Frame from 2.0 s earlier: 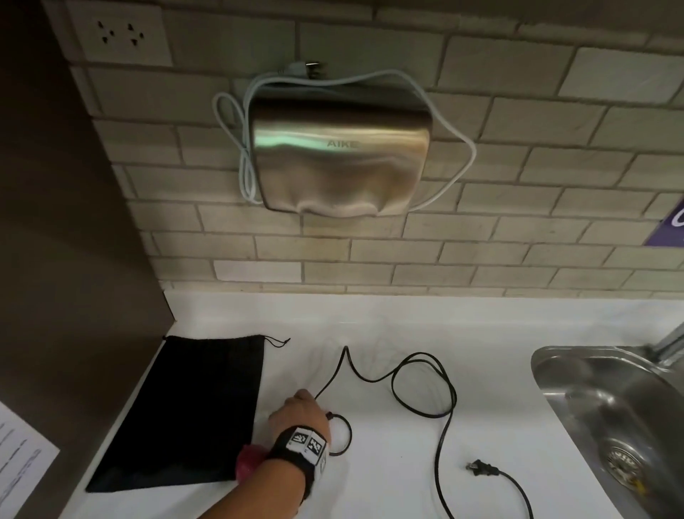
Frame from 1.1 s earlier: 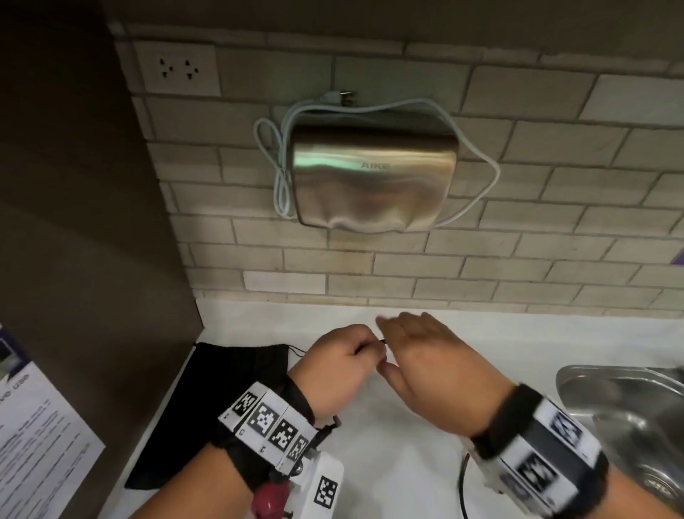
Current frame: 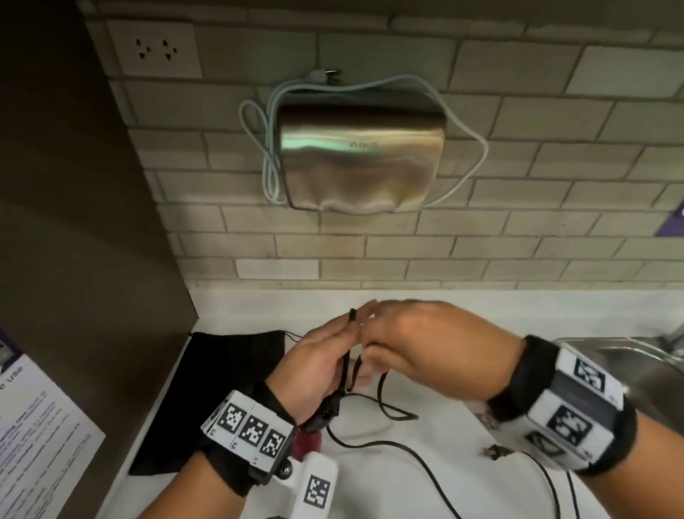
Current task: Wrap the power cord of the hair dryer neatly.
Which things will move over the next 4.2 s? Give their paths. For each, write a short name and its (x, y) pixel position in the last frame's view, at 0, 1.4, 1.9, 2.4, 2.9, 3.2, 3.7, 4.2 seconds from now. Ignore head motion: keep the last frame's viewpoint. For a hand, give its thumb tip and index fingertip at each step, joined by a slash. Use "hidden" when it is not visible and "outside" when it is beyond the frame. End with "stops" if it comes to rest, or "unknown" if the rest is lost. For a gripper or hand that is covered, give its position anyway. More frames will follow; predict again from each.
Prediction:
red hair dryer with black cord: (307, 442) (321, 444) (358, 433) (316, 435) (367, 449) (277, 381) (386, 474) (311, 452)
left hand: (357, 321)/(378, 312) (344, 324)/(372, 357) (336, 299)/(352, 289) (353, 319)/(372, 357) (337, 309)/(348, 301) (351, 330)/(377, 360) (330, 312)/(346, 310) (349, 331)/(366, 351)
right hand: (360, 348)/(363, 350) (361, 309)/(362, 314) (346, 328)/(347, 346) (360, 331)/(375, 333) (343, 377)/(355, 391) (361, 333)/(373, 341) (349, 367)/(350, 378) (362, 324)/(367, 335)

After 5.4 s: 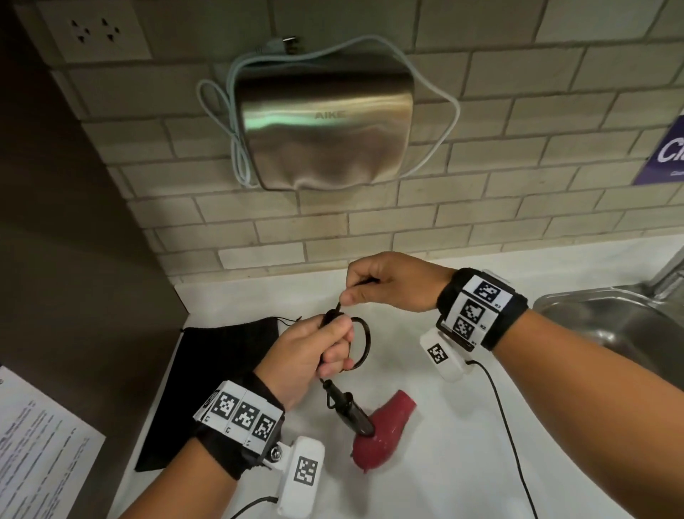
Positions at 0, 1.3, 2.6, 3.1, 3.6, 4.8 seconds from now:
red hair dryer with black cord: (379, 431) (338, 407) (317, 421) (347, 405) (333, 432) (315, 392)
left hand: (349, 310)/(352, 340) (318, 273)/(311, 313) (325, 297)/(327, 325) (340, 324)/(340, 324) (311, 295)/(345, 321) (278, 278)/(286, 302)
right hand: (342, 299)/(354, 301) (344, 314)/(346, 321) (356, 290)/(368, 304) (341, 324)/(344, 325) (338, 313)/(342, 327) (395, 349)/(403, 351)

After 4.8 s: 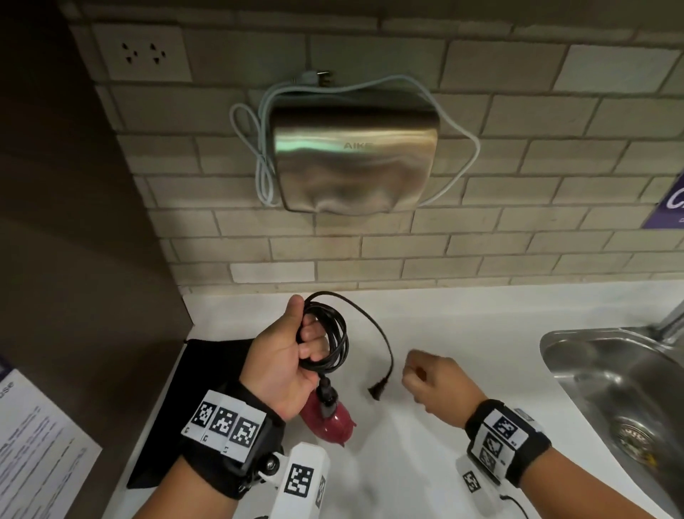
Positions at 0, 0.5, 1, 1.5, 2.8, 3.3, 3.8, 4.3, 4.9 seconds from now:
red hair dryer with black cord: (327, 417) (360, 472) (311, 448) (347, 419) (283, 353) (312, 399) (352, 464) (352, 460) (328, 433)
left hand: (296, 297)/(304, 323) (331, 300)/(338, 329) (303, 298)/(319, 321) (316, 307)/(347, 329) (247, 285)/(257, 283) unknown
right hand: (404, 377)/(412, 380) (343, 368)/(341, 373) (360, 330)/(352, 340) (341, 333)/(324, 342) (383, 398)/(366, 415) unknown

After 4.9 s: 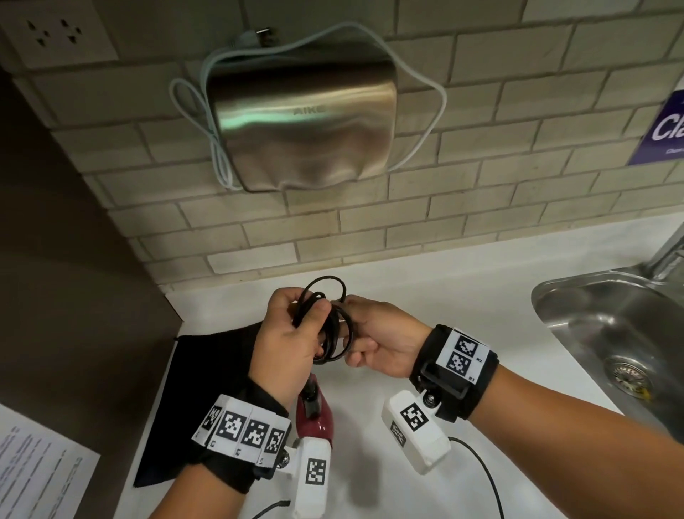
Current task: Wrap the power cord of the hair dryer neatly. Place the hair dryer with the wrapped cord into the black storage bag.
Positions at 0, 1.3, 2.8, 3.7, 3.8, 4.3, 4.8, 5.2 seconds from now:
red hair dryer with black cord: (314, 415) (329, 429) (349, 506) (346, 485) stops
black drawstring storage bag: (198, 391) (198, 391) (198, 391) (198, 391) (198, 391) (198, 391) (222, 367) (209, 341)
left hand: (322, 299)/(312, 297) (276, 309)/(282, 318) (314, 358)/(326, 357) (297, 397)/(299, 402) (296, 399)/(298, 404) (244, 364)/(242, 387) (220, 352)/(220, 329) (240, 339)/(236, 341)
right hand: (331, 313)/(329, 319) (345, 378)/(355, 368) (333, 356)/(331, 370) (359, 352)/(374, 375) (358, 353)/(376, 370) (349, 343)/(380, 351) (354, 420)/(371, 422) (342, 406)/(360, 415)

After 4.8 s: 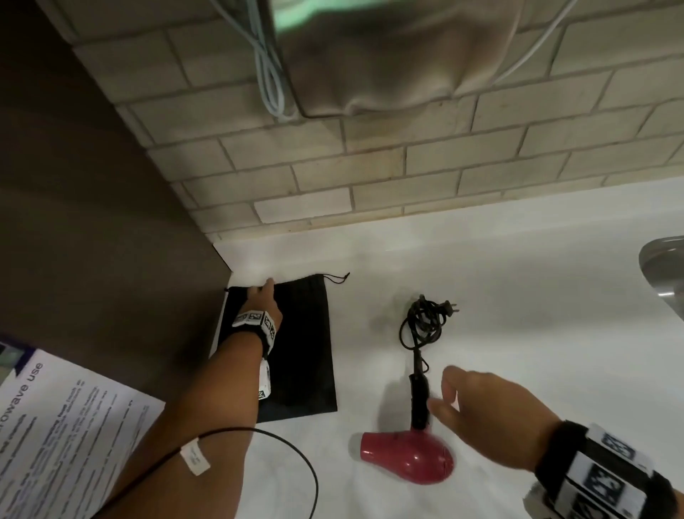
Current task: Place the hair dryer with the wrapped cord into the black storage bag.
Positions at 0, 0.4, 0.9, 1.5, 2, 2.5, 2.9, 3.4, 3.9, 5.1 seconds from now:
red hair dryer with black cord: (411, 455) (411, 455) (411, 455) (411, 455) (411, 455) (432, 458) (443, 462) (435, 456) (432, 453) (440, 211)
black drawstring storage bag: (294, 348) (300, 349) hidden (353, 466) (327, 516) outside (341, 439) (337, 438) (330, 453) outside
left hand: (270, 306)/(269, 282) (292, 295)/(288, 297) (306, 351)/(320, 344) (274, 328)/(289, 321) (275, 323)/(287, 331) (375, 396)/(347, 387) (446, 468)/(396, 411) (437, 461)/(395, 414) (435, 457)/(384, 408) (373, 303)/(384, 314)
right hand: (429, 396)/(447, 399) (415, 381)/(436, 391) (303, 303)/(345, 319) (366, 308)/(395, 309) (416, 311)/(405, 296) (441, 340)/(423, 312) (418, 345)/(435, 316) (431, 354)/(422, 337) (434, 404)/(400, 380) (385, 296)/(375, 280)

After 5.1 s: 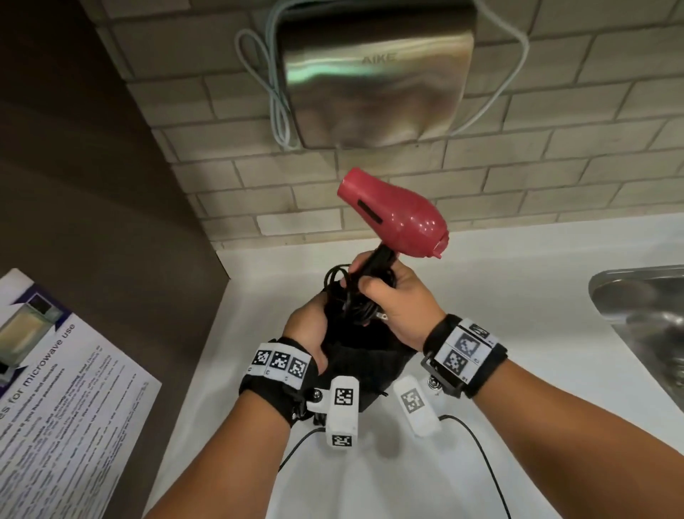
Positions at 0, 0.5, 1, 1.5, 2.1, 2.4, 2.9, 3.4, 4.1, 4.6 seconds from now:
red hair dryer with black cord: (395, 217) (354, 324) (356, 296) (353, 298) (355, 316) hidden hidden hidden hidden hidden
black drawstring storage bag: (361, 358) (340, 353) (350, 352) (344, 350) (352, 355) (339, 319) (377, 327) (332, 316) (287, 300) (313, 336)
left hand: (351, 297)/(360, 308) (313, 278)/(325, 286) (313, 288)/(324, 290) (322, 289)/(328, 294) (326, 295)/(332, 298) (388, 310)/(395, 317) (369, 282)/(374, 293) (289, 260)/(292, 262) (247, 285)/(234, 270) (274, 333)/(285, 331)
right hand: (358, 288)/(352, 275) (373, 348)/(364, 340) (384, 346)/(379, 336) (383, 344)/(375, 336) (388, 342)/(390, 334) (382, 337)/(379, 344) (362, 306)/(357, 313) (338, 299)/(349, 311) (303, 249)/(304, 263) (296, 249)/(292, 263)

